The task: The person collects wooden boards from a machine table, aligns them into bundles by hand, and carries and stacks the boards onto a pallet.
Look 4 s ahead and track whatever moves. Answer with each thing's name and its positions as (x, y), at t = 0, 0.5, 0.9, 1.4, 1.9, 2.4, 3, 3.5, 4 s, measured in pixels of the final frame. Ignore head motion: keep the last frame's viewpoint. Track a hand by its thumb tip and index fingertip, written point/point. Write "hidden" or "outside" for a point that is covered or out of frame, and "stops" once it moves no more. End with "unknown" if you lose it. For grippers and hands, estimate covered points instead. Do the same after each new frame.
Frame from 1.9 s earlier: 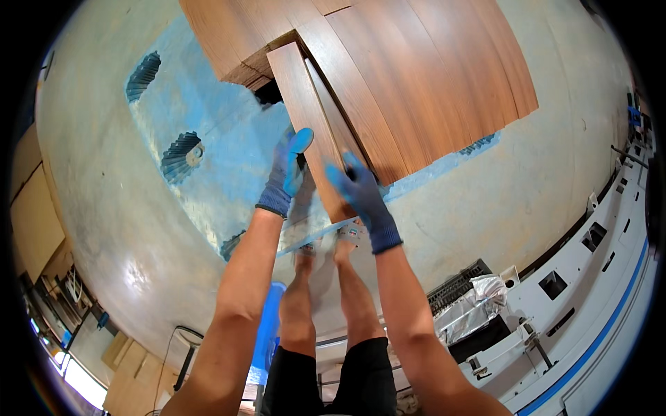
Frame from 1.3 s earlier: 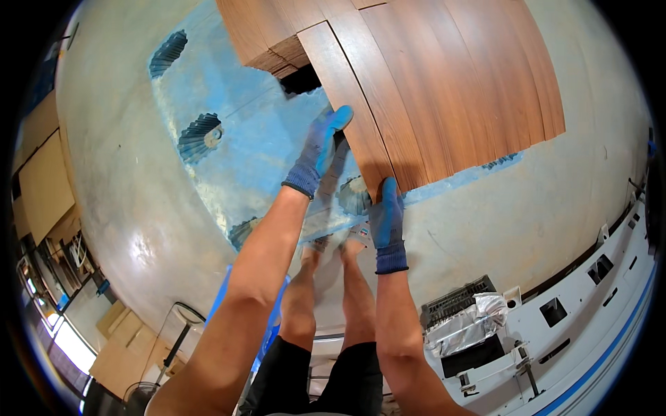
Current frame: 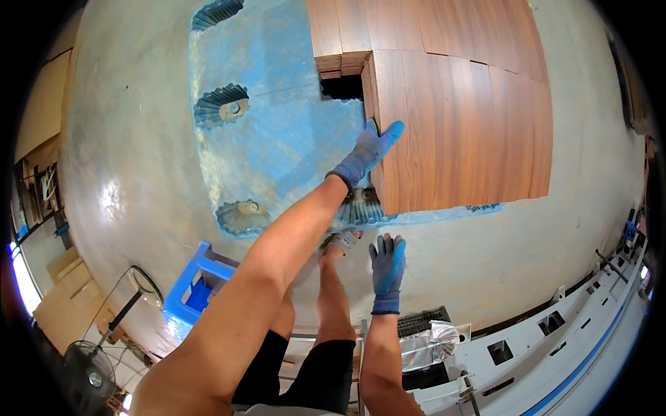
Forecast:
left hand: (403, 126)/(383, 125) (345, 153)/(352, 157) (255, 245)/(260, 253) (260, 232)/(265, 228) (305, 313)/(298, 291) (333, 359)/(327, 344) (358, 382)/(354, 354) (360, 367)/(354, 341) (381, 394)/(377, 379)
right hand: (402, 241)/(396, 231) (372, 280)/(370, 273) (354, 317)/(353, 319) (338, 372)/(334, 369) outside/(337, 413) outside outside stops

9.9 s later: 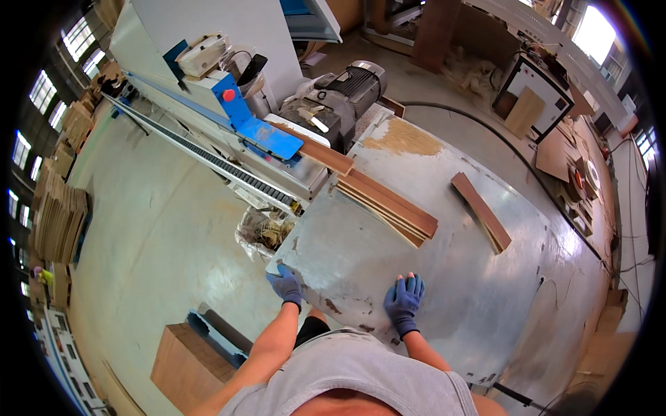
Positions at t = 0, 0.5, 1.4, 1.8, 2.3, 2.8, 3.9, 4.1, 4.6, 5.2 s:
bundle of brown wooden boards: (388, 206) (388, 206) (388, 206) (388, 206) (388, 206) (388, 206) (374, 200) (380, 205) stops
right hand: (395, 290)/(401, 278) (395, 290)/(400, 278) (394, 289)/(400, 278) (395, 289)/(401, 278) (394, 290)/(400, 278) (396, 288)/(402, 277) (399, 211)/(400, 195) (412, 220)/(414, 202) (344, 180)/(347, 157) (422, 221)/(423, 204)

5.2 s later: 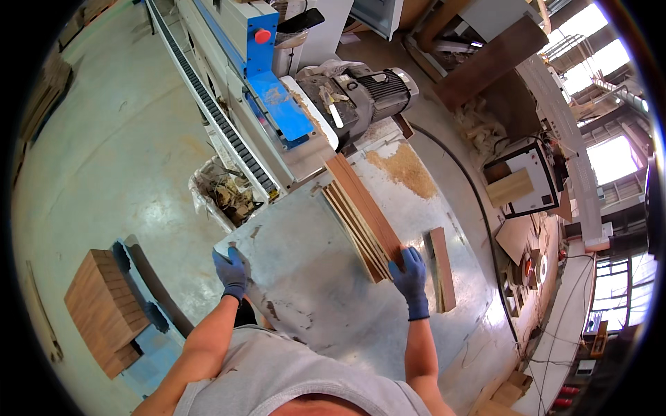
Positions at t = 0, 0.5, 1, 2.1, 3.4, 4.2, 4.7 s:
bundle of brown wooden boards: (362, 225) (368, 225) (335, 254) (299, 294) (315, 287) (319, 291) (315, 286)
left hand: (230, 247)/(218, 244) (232, 247)/(221, 244) (234, 247)/(221, 245) (298, 276)/(302, 258) (263, 245)/(276, 234) (304, 266)/(303, 249) (316, 275)/(315, 261)
right hand: (392, 261)/(400, 246) (377, 218)/(374, 211) (339, 256)/(332, 243) (292, 301)/(299, 283) (312, 313)/(323, 280) (314, 311)/(324, 281) (321, 315)/(332, 282)

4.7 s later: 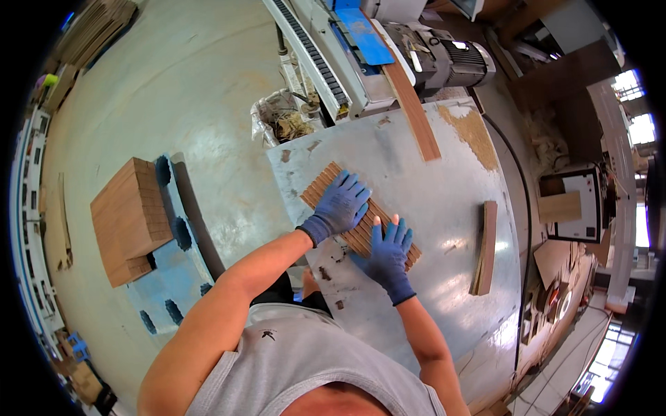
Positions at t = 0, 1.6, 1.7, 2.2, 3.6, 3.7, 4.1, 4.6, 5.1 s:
bundle of brown wooden boards: (361, 216) (128, 292) (126, 292) (143, 270) (154, 250) stops
left hand: (365, 206)/(368, 190) (143, 286)/(153, 272) (142, 288)/(151, 274) (158, 271)/(163, 264) (156, 245)/(163, 249) (154, 247)/(162, 250) (155, 248)/(163, 248) (157, 246)/(165, 250) (209, 269)/(217, 269)
right hand: (356, 253)/(379, 218) (157, 285)/(160, 274) (153, 287)/(156, 277) (159, 269)/(162, 262) (181, 235)/(185, 231) (180, 240)/(181, 235) (181, 235)/(182, 236) (173, 238)/(180, 237) (219, 220)/(220, 219)

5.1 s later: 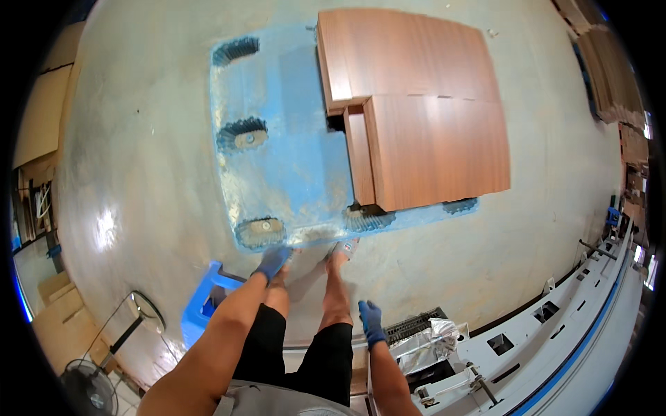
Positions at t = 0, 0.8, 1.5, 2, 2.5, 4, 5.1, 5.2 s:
left hand: (291, 249)/(289, 252) (272, 258)/(267, 263) (269, 341)/(259, 341) (311, 349)/(306, 341) (334, 355)/(328, 344) (347, 375)/(343, 370) (358, 388)/(356, 378) (356, 388)/(355, 378)
right hand: (359, 301)/(361, 306) (352, 390)/(347, 391) outside outside outside outside outside outside

